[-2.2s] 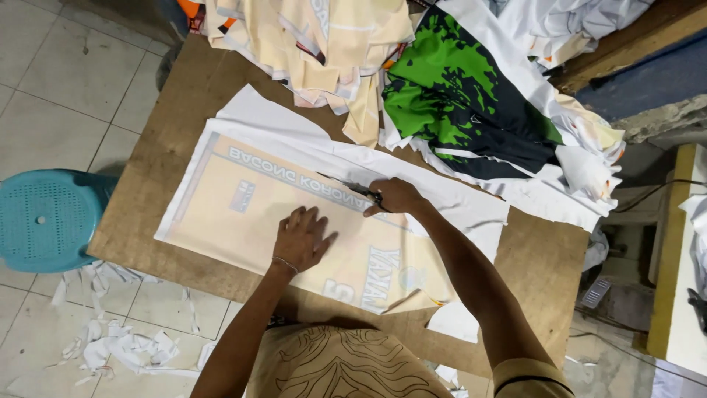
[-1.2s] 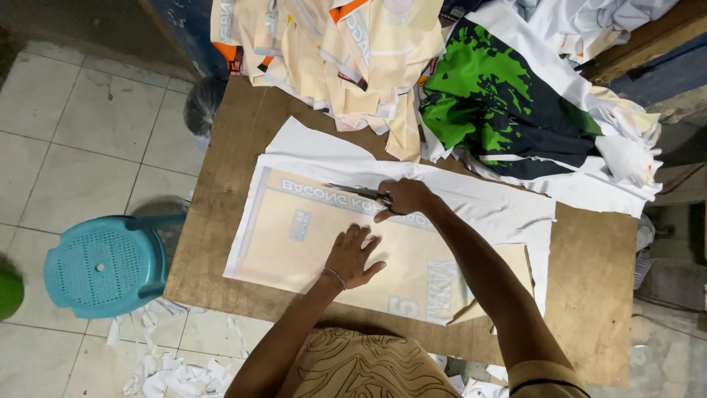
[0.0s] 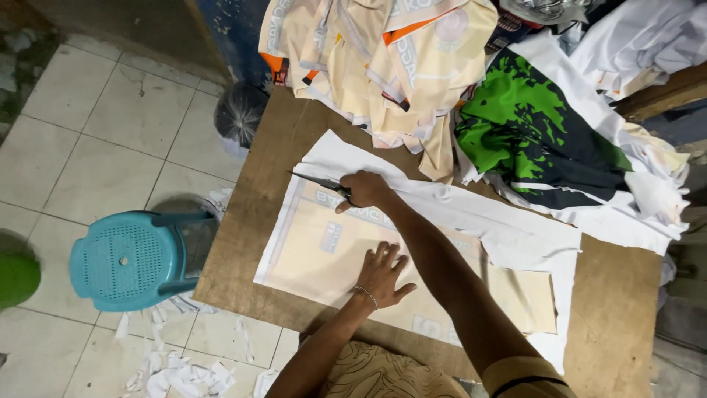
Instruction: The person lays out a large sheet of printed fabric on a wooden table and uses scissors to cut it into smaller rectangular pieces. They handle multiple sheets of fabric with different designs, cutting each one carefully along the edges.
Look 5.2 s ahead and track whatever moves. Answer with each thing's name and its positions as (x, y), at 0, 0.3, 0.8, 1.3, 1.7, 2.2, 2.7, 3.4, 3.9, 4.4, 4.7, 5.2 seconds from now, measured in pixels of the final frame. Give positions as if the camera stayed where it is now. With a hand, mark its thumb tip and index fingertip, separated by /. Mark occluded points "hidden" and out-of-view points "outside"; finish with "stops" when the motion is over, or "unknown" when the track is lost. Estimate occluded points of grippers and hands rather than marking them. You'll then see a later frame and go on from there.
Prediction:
black-handled scissors: (331, 185) (363, 182) (583, 354) outside (459, 392) (381, 377) (364, 347) (361, 347) (368, 324) (372, 299) (375, 282) (377, 262)
peach printed fabric panel: (370, 252) (379, 260) (396, 269) (438, 280) (479, 268) (476, 268) (466, 277) (465, 275) (465, 275) (468, 271) stops
large white fabric offcut: (464, 210) (492, 223) (597, 350) outside hidden hidden hidden hidden hidden hidden hidden hidden
left hand: (416, 287)/(405, 259) (415, 290)/(406, 259) (423, 289)/(411, 256) (522, 324)/(517, 287) (423, 276)/(407, 266) (358, 298)/(355, 293) (354, 304)/(351, 286) (361, 310)/(351, 280) stops
right hand: (335, 213)/(344, 190) (380, 202)/(381, 181) (566, 372)/(584, 374) outside outside/(453, 397) (377, 390)/(371, 381) (357, 357)/(357, 354) (346, 357)/(355, 355) (353, 337)/(359, 335) (361, 307)/(364, 312) (366, 287)/(365, 296) (366, 261)/(368, 274)

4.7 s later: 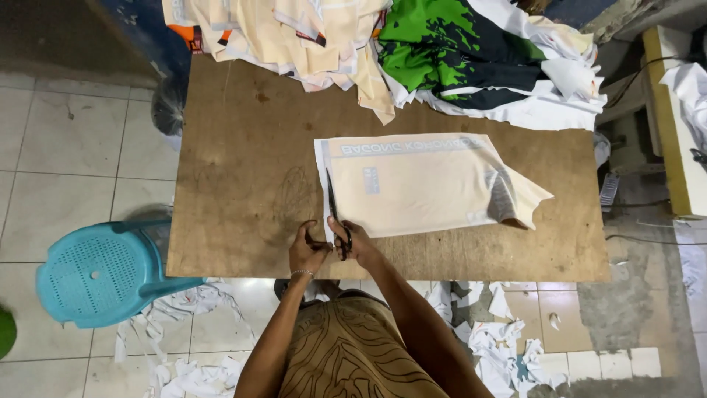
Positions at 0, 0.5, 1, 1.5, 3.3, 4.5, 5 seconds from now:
black-handled scissors: (335, 213) (332, 194) (333, 175) (411, 233) (538, 236) (582, 204) (587, 202)
peach printed fabric panel: (420, 184) (422, 182) (427, 184) (426, 187) hidden outside outside
thin white fabric strip: (324, 193) (325, 195) (326, 206) (322, 264) hidden hidden hidden
green and black fabric panel with white lettering: (464, 57) (464, 57) (464, 57) (464, 57) (464, 57) (513, 157) (429, 200)
left hand: (333, 244)/(315, 221) (335, 245)/(317, 222) (330, 255)/(323, 234) (342, 218)/(334, 203) unknown
right hand: (325, 217)/(331, 231) (320, 194)/(327, 209) (320, 174)/(330, 188) (393, 244)/(405, 248) (519, 242)/(518, 253) (557, 223)/(561, 219) (531, 219)/(541, 223)

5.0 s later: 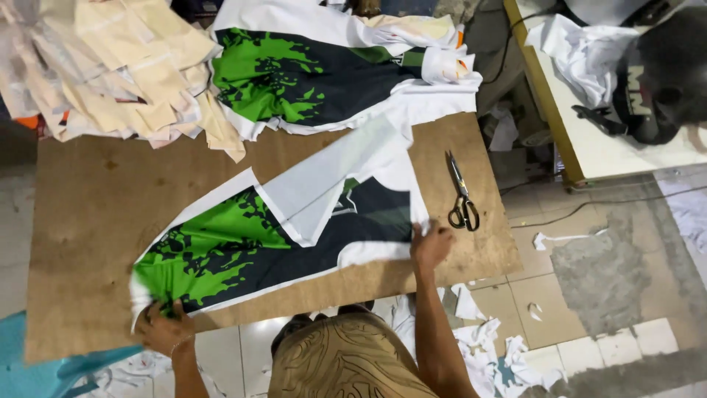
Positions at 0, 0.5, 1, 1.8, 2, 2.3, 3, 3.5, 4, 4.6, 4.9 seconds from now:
green and black fabric panel with white lettering: (293, 227) (284, 87) (256, 69) (296, 153) (296, 159) (300, 179) (291, 209) (280, 242) (291, 221) (288, 206) (282, 225)
left hand: (178, 300)/(159, 300) (55, 61)/(70, 75) outside (180, 234)/(154, 230) (170, 249)/(149, 245) (176, 280)/(152, 275) (164, 323)/(158, 305) (132, 351)/(135, 338) (148, 274)/(148, 265) (170, 214)/(143, 209) (173, 265)/(152, 250)
right hand: (417, 221)/(430, 222) (520, 30)/(515, 38) (515, 77)/(513, 88) (450, 205)/(466, 201) (458, 209)/(473, 206) (474, 217)/(493, 212) (462, 268)/(473, 261) (475, 285)/(480, 283) (449, 208)/(448, 209) (414, 212)/(424, 198) (416, 232)/(424, 220)

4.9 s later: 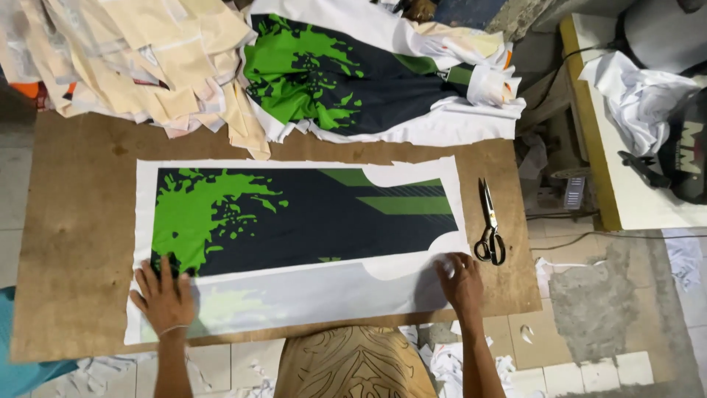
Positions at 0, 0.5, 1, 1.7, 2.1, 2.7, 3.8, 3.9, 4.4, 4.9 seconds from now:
green and black fabric panel with white lettering: (304, 243) (299, 242) (300, 231) (307, 222) (304, 216) (300, 216) (295, 249) (293, 254) (291, 252) (282, 251)
left hand: (181, 274)/(161, 255) (149, 283)/(150, 278) (149, 244)/(148, 243) (159, 174)/(164, 168) (156, 173)/(150, 162) (140, 253)/(129, 255) (127, 279)/(114, 278) (129, 245)/(128, 245) (132, 204)/(135, 208) (143, 208)/(122, 203)
right hand: (439, 262)/(447, 250) (458, 254)/(461, 252) (462, 222)/(470, 211) (461, 173)/(462, 173) (458, 170)/(465, 169) (455, 250)/(475, 253) (459, 267)/(471, 265) (451, 248)/(457, 245) (443, 201)/(446, 196) (432, 205)/(442, 193)

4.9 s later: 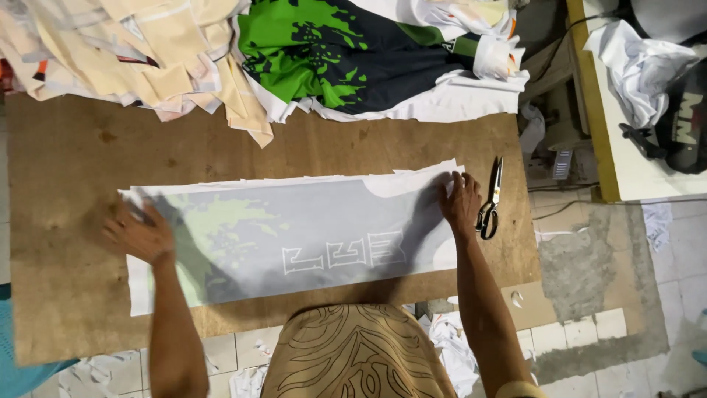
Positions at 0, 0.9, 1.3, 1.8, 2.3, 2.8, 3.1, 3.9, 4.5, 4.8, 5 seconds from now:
black-handled scissors: (492, 201) (498, 203) (494, 202) (493, 212) (499, 289) (431, 342) (424, 317) (419, 307) (405, 291) (406, 273) (399, 271)
green and black fabric panel with white lettering: (296, 238) (273, 246) (290, 247) (313, 251) (321, 251) (292, 253) (298, 248) (303, 244) (305, 235) (301, 238) (296, 234)
left hand: (147, 200)/(124, 195) (388, 285)/(384, 260) (442, 259)/(432, 260) (448, 265)/(443, 262) (441, 286)/(431, 268) (394, 270)/(396, 243) (392, 274)/(396, 243) (391, 273)/(395, 239) (387, 268)/(392, 239) (369, 252)/(383, 234) (365, 249)/(380, 238)
right hand: (442, 185)/(453, 172) (480, 230)/(488, 220) (481, 224)/(497, 216) (482, 234)/(494, 221) (486, 310)/(490, 297) (420, 359)/(426, 350) (406, 339)/(417, 332) (396, 316)/(404, 322) (385, 289)/(386, 302) (388, 265)/(382, 281) (383, 259)/(378, 274)

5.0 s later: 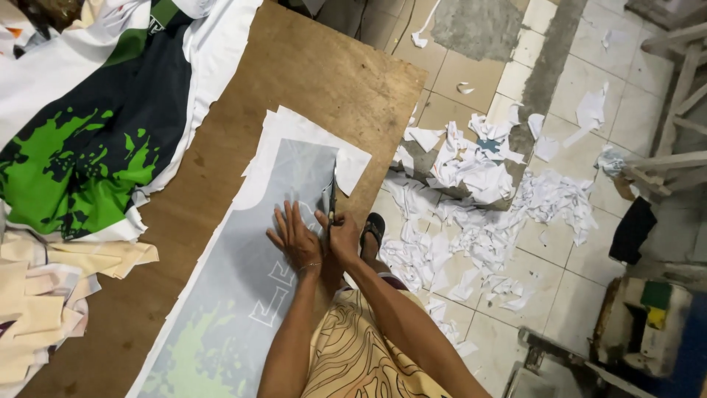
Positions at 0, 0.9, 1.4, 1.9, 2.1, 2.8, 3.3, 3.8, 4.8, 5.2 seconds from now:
black-handled scissors: (333, 203) (331, 186) (368, 148) (367, 143) (352, 137) (334, 136) (312, 133) (290, 101) (278, 124) (274, 145)
green and black fabric panel with white lettering: (245, 276) (240, 283) (244, 284) (248, 274) (246, 276) (238, 282) (227, 292) (238, 285) stops
left hand: (300, 221)/(297, 202) (304, 221)/(304, 208) (325, 210)/(306, 198) (331, 207)/(307, 195) (333, 207)/(307, 194) (331, 207)/(304, 194) (330, 207)/(301, 195) (357, 164)/(324, 152) (356, 150)/(326, 151) (356, 150)/(325, 150)
right hand: (314, 212)/(330, 221) (315, 185)/(328, 200) (387, 164)/(387, 144) (383, 153)/(381, 144) (375, 148)/(369, 139) (350, 147)/(348, 139) (326, 142)/(329, 139) (315, 99)/(288, 90) (304, 118)/(283, 116) (301, 142)/(281, 133)

